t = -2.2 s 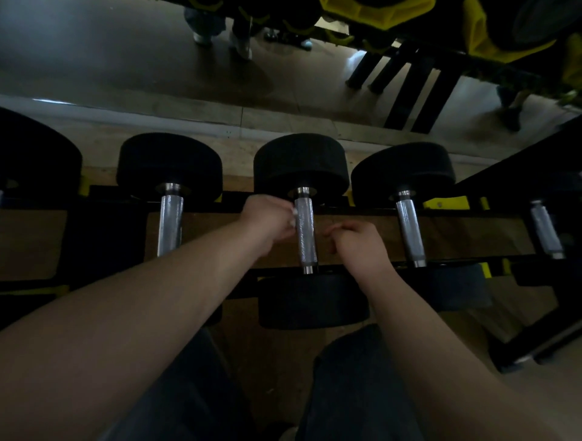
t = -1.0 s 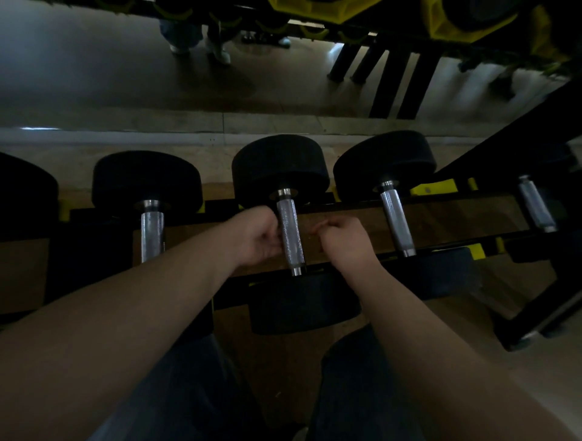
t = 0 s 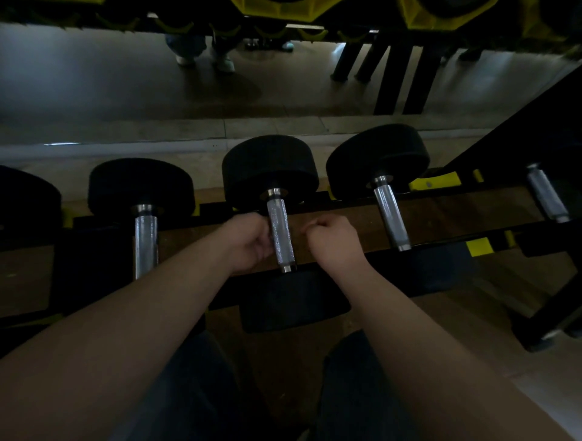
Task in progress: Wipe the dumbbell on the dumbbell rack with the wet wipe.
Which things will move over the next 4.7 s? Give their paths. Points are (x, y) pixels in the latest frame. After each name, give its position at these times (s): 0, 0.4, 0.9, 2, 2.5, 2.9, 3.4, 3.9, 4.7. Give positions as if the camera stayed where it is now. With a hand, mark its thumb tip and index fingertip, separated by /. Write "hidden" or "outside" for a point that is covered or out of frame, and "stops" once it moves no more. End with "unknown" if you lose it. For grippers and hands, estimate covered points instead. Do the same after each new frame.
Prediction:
small white wet wipe: (270, 233) (271, 244) (291, 221) (296, 251) (296, 253) (292, 252) (210, 226) (132, 217) (137, 249)
left hand: (265, 248)/(286, 228) (274, 237)/(272, 235) (285, 246)/(279, 235) (289, 252)/(286, 230) (287, 253)/(288, 233) (288, 252)/(285, 232) (183, 223)/(189, 213) (139, 260)/(134, 237) (144, 258)/(134, 235)
right hand: (315, 227)/(301, 226) (304, 227)/(293, 225) (293, 220)/(290, 222) (298, 253)/(290, 254) (297, 255)/(292, 256) (296, 251)/(298, 255) (208, 229)/(208, 224) (140, 213)/(137, 209) (140, 241)/(143, 244)

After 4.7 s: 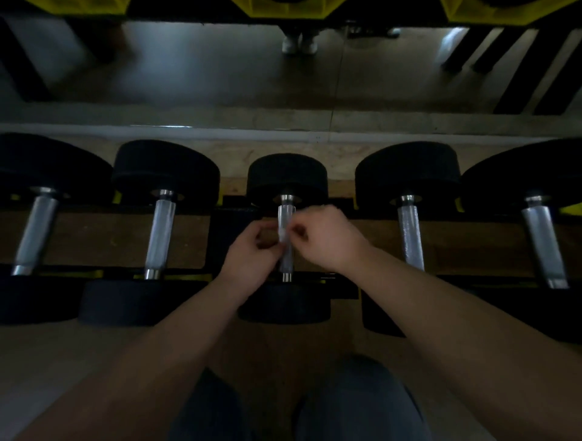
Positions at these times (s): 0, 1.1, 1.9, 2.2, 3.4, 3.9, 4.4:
small white wet wipe: (284, 234) (276, 228) (287, 236) (293, 220) (295, 217) (295, 226) (294, 234)
left hand: (287, 242)/(281, 221) (283, 258)/(280, 224) (274, 254)/(275, 231) (273, 262)/(278, 234) (266, 262)/(278, 236) (270, 261)/(277, 234) (273, 258)/(278, 233)
right hand: (288, 228)/(288, 230) (283, 227)/(280, 226) (292, 240)/(290, 242) (297, 216)/(295, 217) (296, 208)/(293, 203) (292, 221)/(289, 215) (293, 229)/(287, 229)

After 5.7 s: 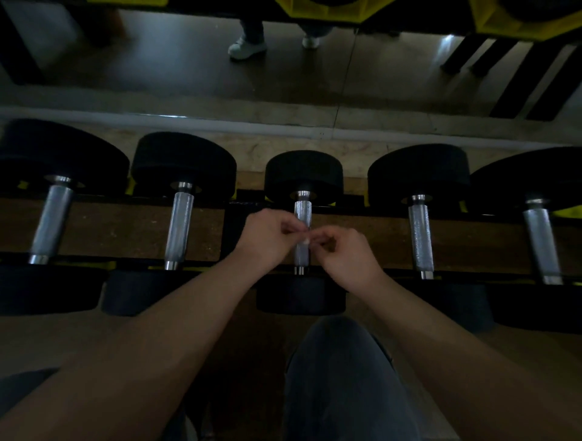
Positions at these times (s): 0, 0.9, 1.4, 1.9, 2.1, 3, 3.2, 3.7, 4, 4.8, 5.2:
small white wet wipe: (306, 238) (298, 251) (295, 227) (292, 255) (293, 251) (294, 231) (293, 226) (292, 227) (282, 230) (312, 220) (312, 213)
left hand: (306, 234)/(307, 227) (299, 253)/(300, 258) (297, 226)/(298, 235) (292, 249)/(295, 252) (294, 247)/(299, 247) (295, 236)/(302, 235) (296, 232)/(301, 232) (296, 235)/(304, 233) (285, 234)/(289, 229) (299, 229)/(296, 214) (296, 230)/(299, 218)
right hand: (312, 244)/(303, 237) (313, 246)/(310, 232) (313, 244)/(309, 234) (316, 242)/(310, 235) (316, 244)/(310, 236) (316, 244)/(311, 239) (317, 245)/(312, 239) (317, 244)/(312, 237) (317, 239)/(313, 233) (310, 229)/(303, 229) (311, 223)/(300, 217)

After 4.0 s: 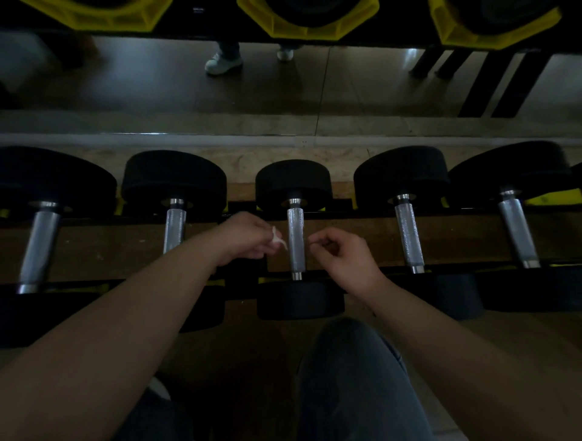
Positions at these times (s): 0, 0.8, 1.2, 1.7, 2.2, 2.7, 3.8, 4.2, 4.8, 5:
small white wet wipe: (277, 238) (305, 226) (304, 220) (305, 231) (306, 247) (307, 265) (305, 221) (305, 248) (305, 221) (304, 266)
left hand: (280, 242)/(283, 237) (294, 235)/(289, 221) (291, 238)/(292, 225) (292, 239)/(292, 223) (294, 241)/(292, 224) (294, 240)/(292, 224) (300, 238)/(295, 224) (300, 240)/(295, 224) (296, 239)/(292, 224) (295, 245)/(293, 224)
right hand: (312, 244)/(307, 238) (304, 235)/(296, 235) (303, 229)/(292, 225) (307, 240)/(294, 236) (308, 250)/(298, 247) (314, 269)/(305, 268) (303, 221)/(300, 215) (306, 249)/(300, 246) (302, 219)/(300, 217) (306, 265)/(303, 264)

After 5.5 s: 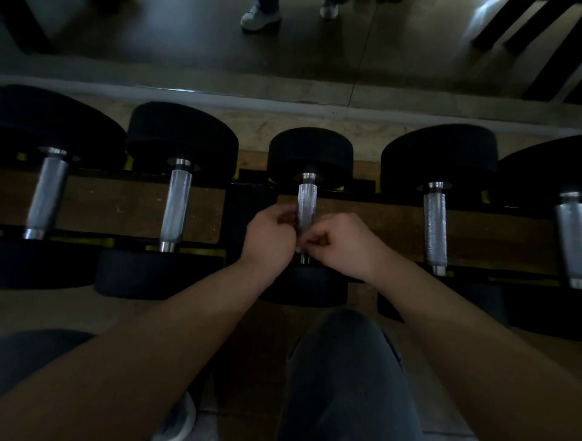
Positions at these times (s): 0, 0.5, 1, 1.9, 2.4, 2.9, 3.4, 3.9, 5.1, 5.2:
small white wet wipe: (300, 247) (297, 243) (295, 248) (201, 194) (166, 182) (163, 206) (160, 227) (158, 218) (176, 234) (179, 233)
left hand: (290, 234)/(302, 208) (283, 236)/(303, 227) (285, 239)/(309, 222) (197, 191)/(207, 178) (158, 173)/(159, 162) (162, 196)/(178, 187) (167, 194)/(180, 185) (159, 199)/(178, 187) stops
right hand: (303, 249)/(297, 246) (299, 243)/(294, 247) (297, 251)/(296, 245) (203, 186)/(201, 190) (164, 177)/(169, 172) (164, 203)/(162, 201) (159, 221)/(158, 218) (155, 214)/(155, 212) (174, 225)/(180, 224) (175, 226)/(182, 223)

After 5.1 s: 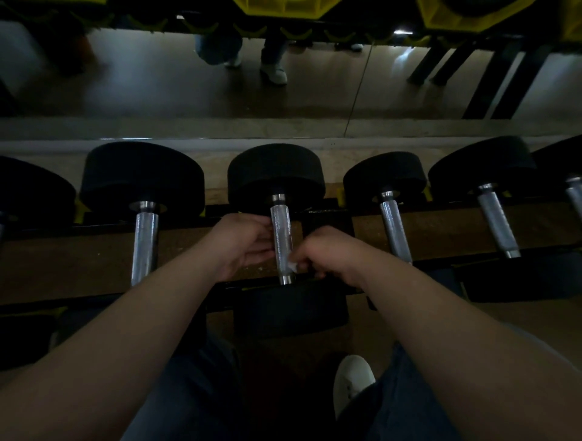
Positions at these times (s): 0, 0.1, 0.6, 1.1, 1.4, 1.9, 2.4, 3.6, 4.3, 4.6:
small white wet wipe: (292, 266) (294, 266) (296, 267) (298, 263) (291, 215) (291, 216) (291, 219) (291, 266) (279, 207) (289, 266)
left hand: (266, 234)/(275, 221) (265, 236)/(274, 221) (268, 232)/(282, 223) (268, 223)/(278, 223) (267, 224)/(278, 224) (267, 224)/(275, 220) (269, 230)/(277, 221) (270, 236)/(277, 228) (272, 203)/(270, 196) (289, 265)/(290, 261)
right hand: (292, 257)/(291, 257) (292, 258)/(291, 256) (298, 266)/(298, 266) (300, 265)/(298, 260) (288, 216)/(286, 216) (289, 219)/(278, 214) (288, 219)/(283, 215) (290, 267)/(290, 262) (288, 209)/(282, 200) (290, 209)/(283, 211)

